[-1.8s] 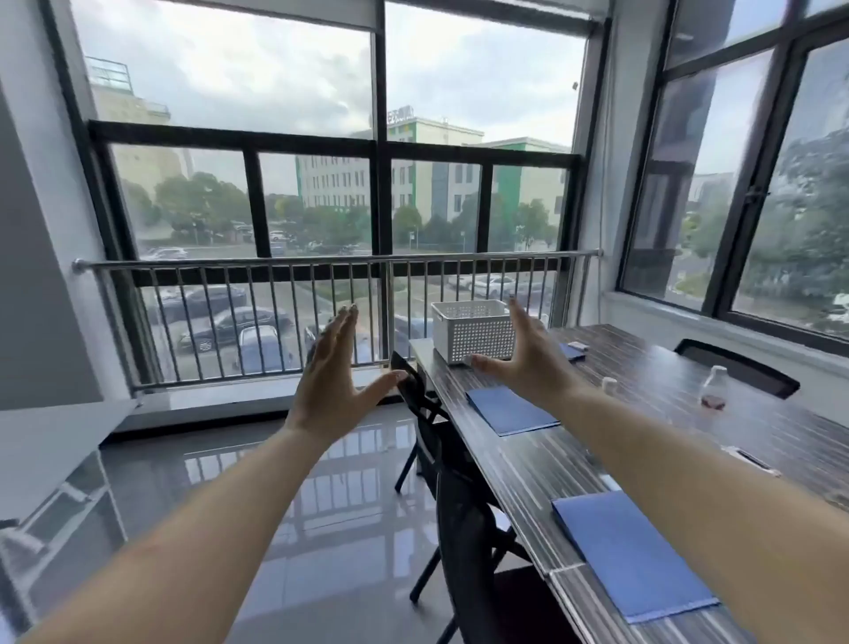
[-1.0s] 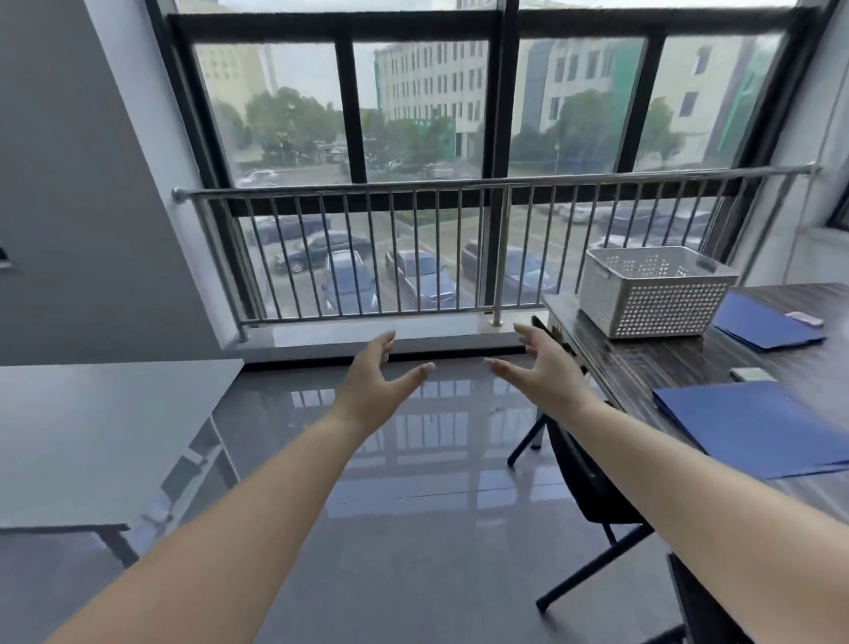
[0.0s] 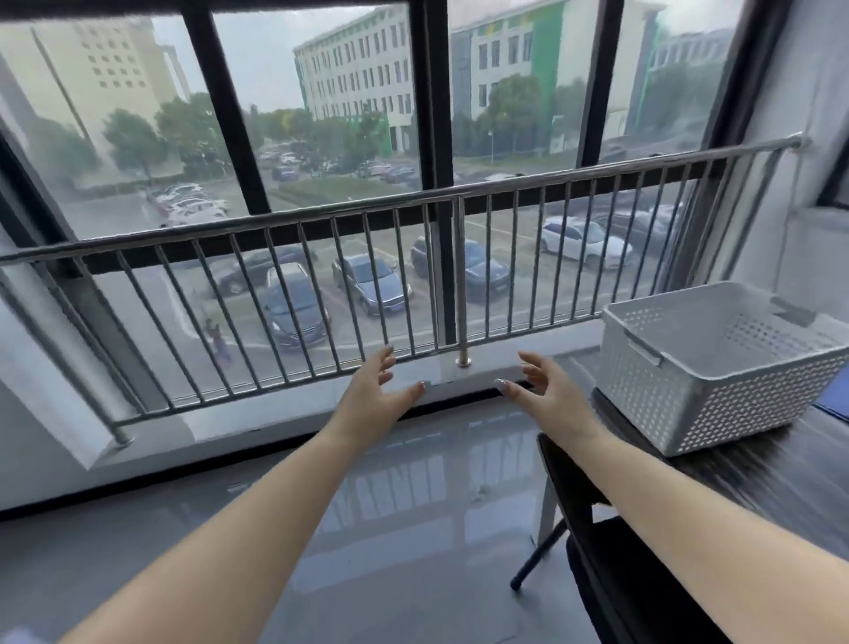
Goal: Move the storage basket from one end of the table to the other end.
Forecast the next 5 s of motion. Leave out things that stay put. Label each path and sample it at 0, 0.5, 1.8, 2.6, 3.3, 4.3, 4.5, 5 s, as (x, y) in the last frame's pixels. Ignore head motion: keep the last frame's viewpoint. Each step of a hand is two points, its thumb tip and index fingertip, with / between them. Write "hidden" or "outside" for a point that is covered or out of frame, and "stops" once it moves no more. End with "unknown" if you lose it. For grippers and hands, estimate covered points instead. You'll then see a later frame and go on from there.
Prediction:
white perforated storage basket: (723, 365) (723, 365) (708, 377) (758, 471) outside hidden hidden hidden
left hand: (425, 386)/(392, 346) (548, 294)/(542, 272) (643, 314)/(661, 313) (685, 352)/(702, 344) outside unknown
right hand: (496, 385)/(516, 355) (675, 333)/(719, 338) (716, 388)/(739, 382) (679, 498)/(735, 477) outside unknown

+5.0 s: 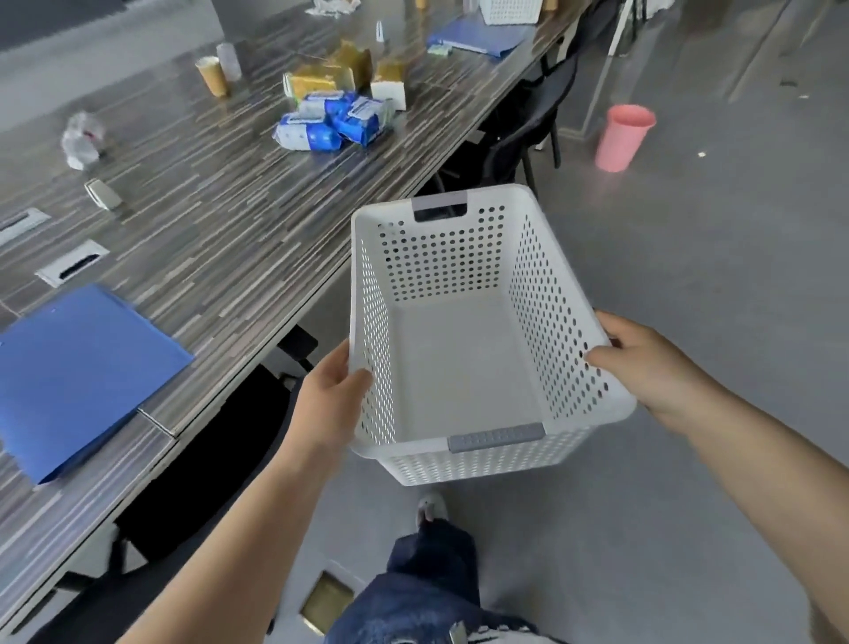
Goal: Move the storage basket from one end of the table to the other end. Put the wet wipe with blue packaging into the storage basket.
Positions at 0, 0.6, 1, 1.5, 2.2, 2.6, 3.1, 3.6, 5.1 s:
white perforated storage basket: (475, 335) (349, 189) (295, 168) (242, 163) (171, 161) (171, 165) stops
blue wet wipe pack: (306, 134) (306, 134) (306, 134) (306, 134) (306, 134) (306, 134) (306, 134) (306, 134) (259, 84)
left hand: (370, 383)/(397, 356) (278, 229)/(293, 196) (260, 202)/(254, 168) (209, 191)/(205, 157) (126, 191)/(120, 156) (120, 192)/(79, 173) (209, 98)/(189, 83) (284, 99)/(269, 94) (254, 69)/(252, 98)
right hand: (590, 355)/(558, 323) (428, 181)/(405, 153) (364, 143)/(336, 126) (308, 131)/(280, 125) (235, 131)/(217, 125) (231, 128)/(223, 130) (285, 89)/(278, 91) (325, 90)/(320, 90) (282, 70)/(281, 65)

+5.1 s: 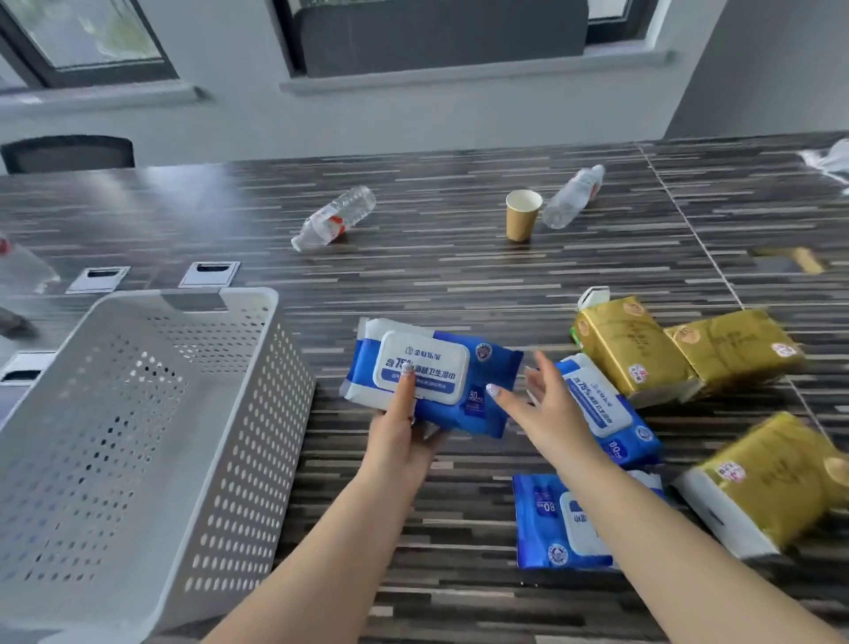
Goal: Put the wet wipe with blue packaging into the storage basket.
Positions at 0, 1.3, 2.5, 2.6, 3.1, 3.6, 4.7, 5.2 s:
blue wet wipe pack: (431, 376) (410, 383) (138, 359) (106, 359) (146, 392) (200, 388) (213, 388) (196, 399)
left hand: (419, 372)/(419, 372) (292, 378)/(319, 372) outside/(75, 361) outside/(62, 366) (122, 385)/(134, 390) (177, 385)/(181, 399) (174, 379)/(183, 394) (124, 356)/(127, 355)
right hand: (488, 386)/(529, 346) (506, 352)/(494, 355) (257, 325)/(247, 328) (216, 325)/(220, 327) (167, 378)/(198, 371) (222, 391)/(241, 373) (234, 383)/(269, 378) (161, 347)/(199, 310)

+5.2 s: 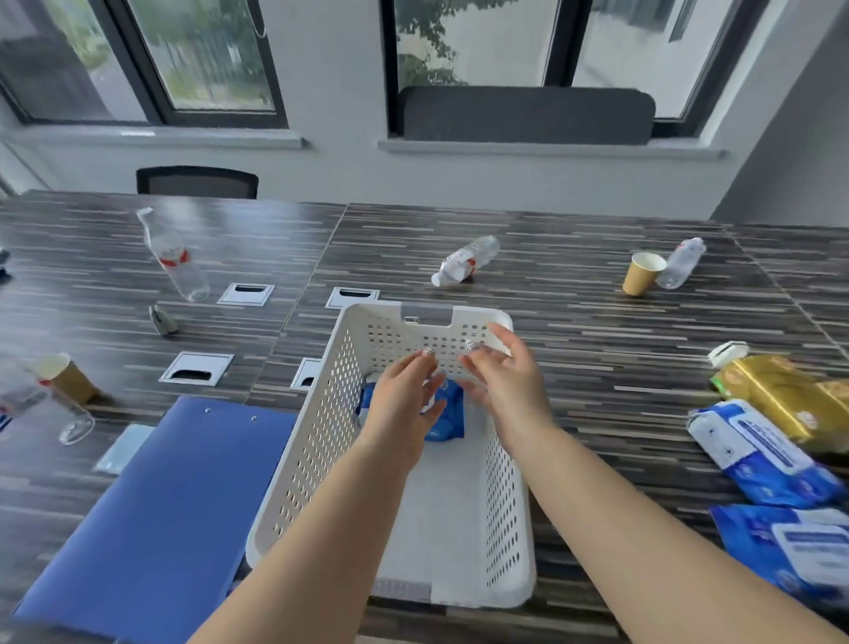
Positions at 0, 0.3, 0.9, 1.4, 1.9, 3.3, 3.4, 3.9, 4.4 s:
blue wet wipe pack: (789, 554) (789, 554) (789, 554) (797, 557) (800, 560) (709, 451) (718, 468) (647, 432) (730, 438)
left hand: (433, 357)/(437, 356) (527, 370)/(535, 370) (749, 513)/(733, 513) (761, 536)/(693, 528) (788, 553)/(714, 532) (692, 442)/(585, 395) (718, 449)/(632, 402) (641, 425)/(575, 416) (700, 449)/(630, 419)
right hand: (471, 351)/(488, 324) (575, 373)/(591, 344) outside outside outside (724, 447)/(704, 390) (726, 461)/(702, 398) (749, 439)/(723, 402) (766, 447)/(742, 411)

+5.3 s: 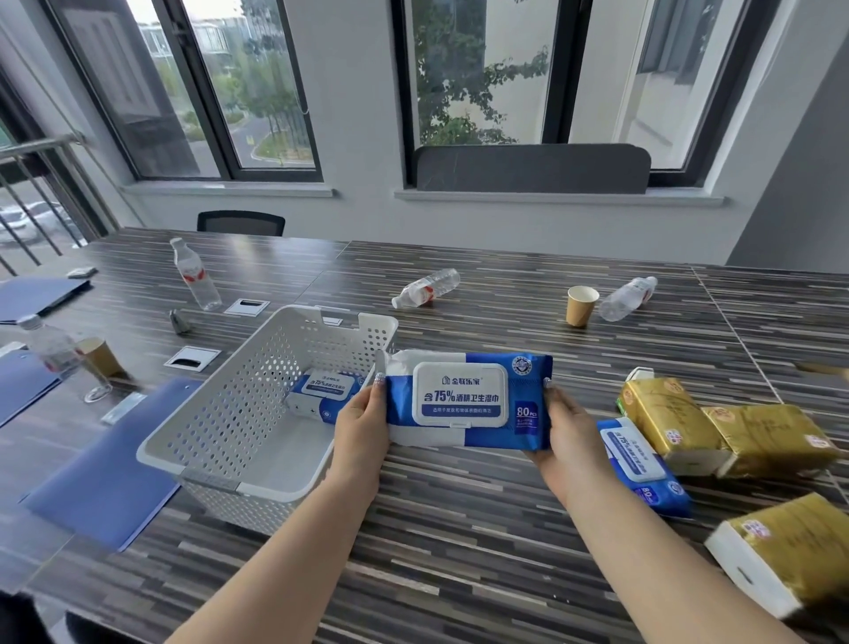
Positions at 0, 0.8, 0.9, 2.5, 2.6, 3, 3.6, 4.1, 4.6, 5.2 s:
blue wet wipe pack: (467, 398) (386, 372) (345, 362) (310, 437) (307, 434) (300, 426) stops
blue wet wipe pack: (641, 465) (641, 465) (641, 465) (641, 465) (641, 465) (641, 465) (641, 465) (641, 465) (617, 487) (593, 481)
left hand: (380, 379)/(405, 390) (309, 377)/(327, 383) (273, 372)/(290, 376) unknown
right hand: (542, 387)/(528, 381) (457, 357)/(445, 356) (404, 339)/(397, 345) (331, 445)/(345, 436) (334, 446)/(343, 437) (329, 384)/(347, 379) (454, 377)/(456, 360) (639, 468)/(652, 467) (661, 488)/(675, 514) (638, 464)/(648, 471)

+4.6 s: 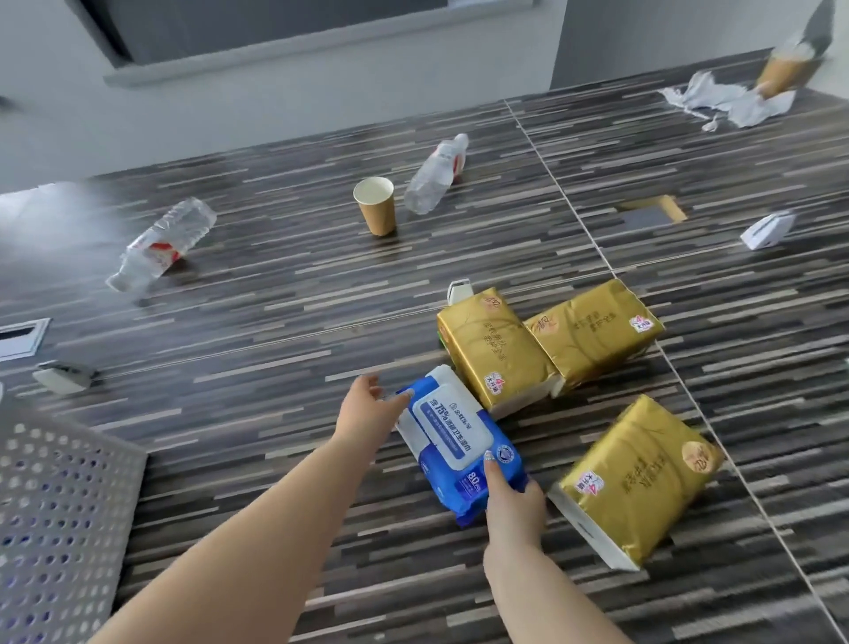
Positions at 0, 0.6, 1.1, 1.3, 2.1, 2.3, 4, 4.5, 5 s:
blue wet wipe pack: (458, 441) (429, 452) (277, 440) (165, 458) outside outside (57, 636) outside outside
left hand: (411, 388)/(379, 372) (381, 424)/(378, 432) (132, 515)/(161, 473) outside/(3, 528) outside outside outside outside outside
right hand: (489, 457)/(513, 468) (454, 450)/(473, 439) (258, 455)/(296, 420) (107, 476)/(139, 453) outside outside outside unknown

